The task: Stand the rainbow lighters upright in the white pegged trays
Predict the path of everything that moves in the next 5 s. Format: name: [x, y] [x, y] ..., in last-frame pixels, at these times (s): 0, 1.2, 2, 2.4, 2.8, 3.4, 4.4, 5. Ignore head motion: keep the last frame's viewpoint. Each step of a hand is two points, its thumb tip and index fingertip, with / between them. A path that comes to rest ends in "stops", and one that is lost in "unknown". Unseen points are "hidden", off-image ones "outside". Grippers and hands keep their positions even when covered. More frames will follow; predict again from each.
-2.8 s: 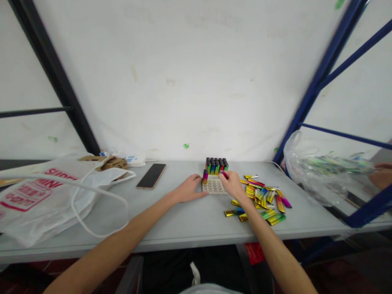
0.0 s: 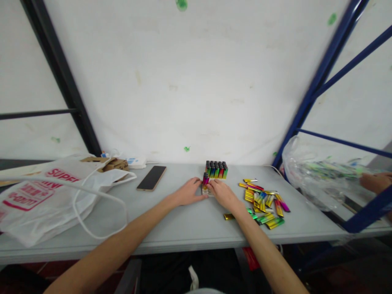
blue and gold lighter: [230, 216] [217, 180] [218, 174] [217, 174] [217, 182] [216, 183] [209, 185] [206, 188]
right hand: [209, 185]/[209, 188] [216, 182]/[212, 180] [215, 173]/[216, 178] [212, 173]/[213, 181] [215, 174]/[216, 188] [214, 173]/[217, 189] [207, 177]/[210, 183] [204, 184]/[206, 186]

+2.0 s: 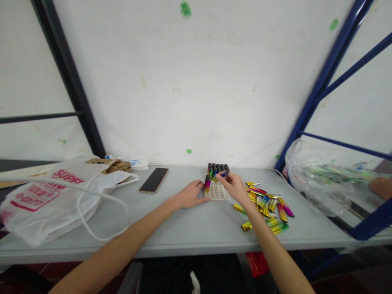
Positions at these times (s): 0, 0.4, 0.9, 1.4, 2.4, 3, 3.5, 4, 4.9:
blue and gold lighter: [220, 176] [219, 176] [219, 184] [218, 185] [212, 187] [208, 190] stops
red and gold lighter: [257, 190] [257, 190] [257, 190] [257, 190] [257, 190] [257, 190] [257, 190] [257, 185] [256, 178]
right hand: [217, 175]/[218, 180] [214, 175]/[215, 183] [217, 176]/[218, 190] [216, 175]/[219, 191] [209, 179]/[212, 185] [206, 186]/[208, 188] [206, 188]/[211, 185] [236, 176]/[236, 176] [255, 179]/[256, 178]

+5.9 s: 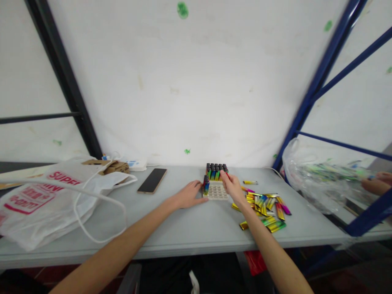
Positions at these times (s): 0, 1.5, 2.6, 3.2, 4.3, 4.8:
red and gold lighter: [227, 176] [209, 191] [207, 190] stops
magenta and gold lighter: [248, 190] [248, 190] [248, 190] [247, 188] [224, 178] [225, 181]
right hand: [221, 172]/[225, 183] [209, 184]/[211, 191] [204, 197]/[209, 195] [244, 188]/[245, 187] [217, 174]/[220, 185] [217, 177]/[222, 187]

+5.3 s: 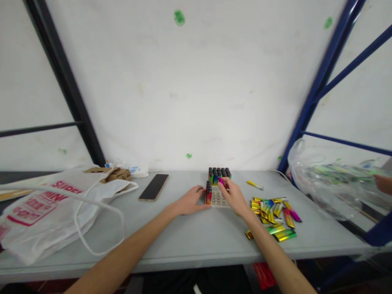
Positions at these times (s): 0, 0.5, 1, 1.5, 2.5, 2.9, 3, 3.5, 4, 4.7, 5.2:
magenta and gold lighter: [222, 182] [220, 181] [215, 190] [214, 188] [213, 188] [213, 188] [213, 188] [213, 188] [213, 188] hidden hidden
silver and gold lighter: [255, 185] [255, 185] [255, 185] [255, 185] [253, 186] [252, 183] [258, 182] [234, 174] [229, 179] [216, 191] [214, 192]
right hand: [218, 181]/[217, 183] [218, 182]/[221, 186] [214, 191]/[212, 190] [216, 189]/[214, 189] [258, 190]/[254, 187] [255, 181]/[255, 175] [258, 178]/[258, 172] [229, 171]/[231, 179] [227, 175]/[231, 186] [215, 187]/[220, 193] [213, 189]/[214, 189]

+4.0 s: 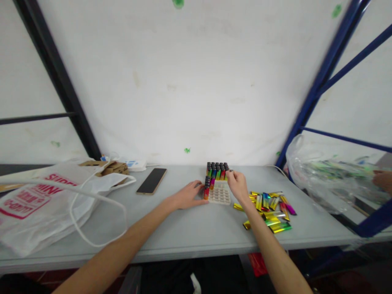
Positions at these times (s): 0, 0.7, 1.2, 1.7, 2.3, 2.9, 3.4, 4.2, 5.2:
silver and gold lighter: [228, 175] [215, 186] [213, 187] stops
green and gold lighter: hidden hidden hidden hidden hidden [247, 184] [238, 166] [229, 176] [225, 175]
right hand: [227, 171]/[230, 182] [214, 183]/[219, 189] [212, 185]/[213, 185] [215, 189]/[217, 193] [253, 199]/[249, 190] [243, 184]/[242, 184] [244, 166]/[247, 168] [224, 176]/[225, 177] [220, 173]/[222, 181]

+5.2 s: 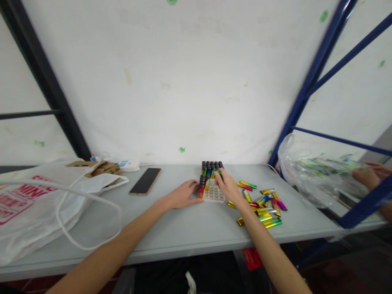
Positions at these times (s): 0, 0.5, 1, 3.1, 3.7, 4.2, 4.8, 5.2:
green and gold lighter: [219, 174] [208, 187] [207, 187] [207, 187] hidden hidden hidden hidden
green and gold lighter: [248, 185] [248, 185] [248, 185] hidden [207, 189] stops
green and gold lighter: [233, 205] [233, 205] [233, 205] [233, 205] [233, 205] [233, 205] [227, 189] [224, 171]
right hand: [214, 172]/[217, 180] [208, 183]/[213, 189] [214, 183]/[219, 188] unknown

